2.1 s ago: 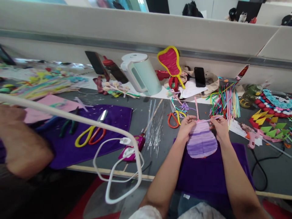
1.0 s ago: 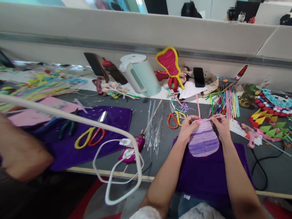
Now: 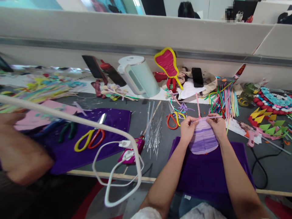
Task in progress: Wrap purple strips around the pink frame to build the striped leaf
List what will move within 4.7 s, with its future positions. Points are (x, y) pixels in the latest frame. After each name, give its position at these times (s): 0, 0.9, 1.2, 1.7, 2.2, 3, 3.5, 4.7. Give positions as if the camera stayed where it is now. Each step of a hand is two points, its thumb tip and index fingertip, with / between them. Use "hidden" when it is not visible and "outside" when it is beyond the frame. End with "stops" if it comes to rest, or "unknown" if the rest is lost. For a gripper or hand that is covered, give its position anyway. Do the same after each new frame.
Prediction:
right hand: (207, 119)/(208, 117) (210, 118)/(209, 119) (214, 115)/(213, 115) (207, 119)/(206, 119) (203, 122)/(201, 122) (205, 122)/(204, 122) (203, 125)/(201, 125) (209, 121)/(208, 121)

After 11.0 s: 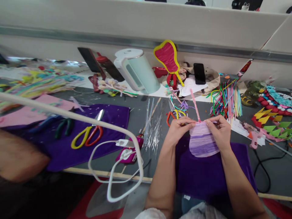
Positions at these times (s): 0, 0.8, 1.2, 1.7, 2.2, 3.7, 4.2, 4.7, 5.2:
left hand: (196, 125)/(197, 123) (197, 127)/(198, 117) (199, 128)/(198, 119) (201, 123)/(196, 116) (200, 125)/(195, 117) (199, 122)/(194, 116) (201, 121)/(194, 116) (200, 122)/(197, 118) (198, 120)/(199, 122)
right hand: (207, 121)/(208, 122) (208, 120)/(211, 120) (208, 120)/(210, 120) (209, 120)/(210, 121) (209, 120)/(209, 119) (203, 123)/(201, 119) (202, 123)/(200, 121) (201, 121)/(201, 121) (208, 117)/(212, 109)

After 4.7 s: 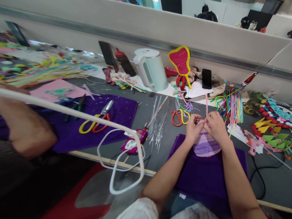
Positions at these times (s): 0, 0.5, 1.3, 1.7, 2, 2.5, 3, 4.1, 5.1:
right hand: (206, 122)/(205, 123) (212, 120)/(217, 112) (214, 120)/(212, 123) (218, 122)/(216, 124) (218, 122)/(216, 125) (216, 123)/(214, 125) (215, 124)/(213, 126) (214, 123)/(213, 125) (215, 124)/(215, 120)

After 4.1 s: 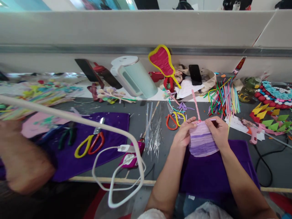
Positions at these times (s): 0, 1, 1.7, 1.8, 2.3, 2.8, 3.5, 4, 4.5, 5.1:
light purple pipe cleaner strip: (200, 122) (202, 120) (201, 120) (200, 120) (203, 119) (205, 119) (204, 118) (205, 122) stops
left hand: (198, 126)/(195, 119) (201, 123)/(197, 119) (199, 122)/(195, 117) (200, 122)/(196, 117) (200, 121)/(197, 117) (197, 121)/(197, 118) (199, 120)/(201, 122) (200, 123)/(200, 124) (199, 124)/(198, 126) (202, 123)/(201, 124)
right hand: (207, 121)/(207, 123) (209, 120)/(208, 116) (202, 123)/(200, 121) (202, 123)/(200, 121) (208, 120)/(207, 116) (209, 120)/(211, 113) (207, 121)/(206, 117) (211, 118)/(210, 119) stops

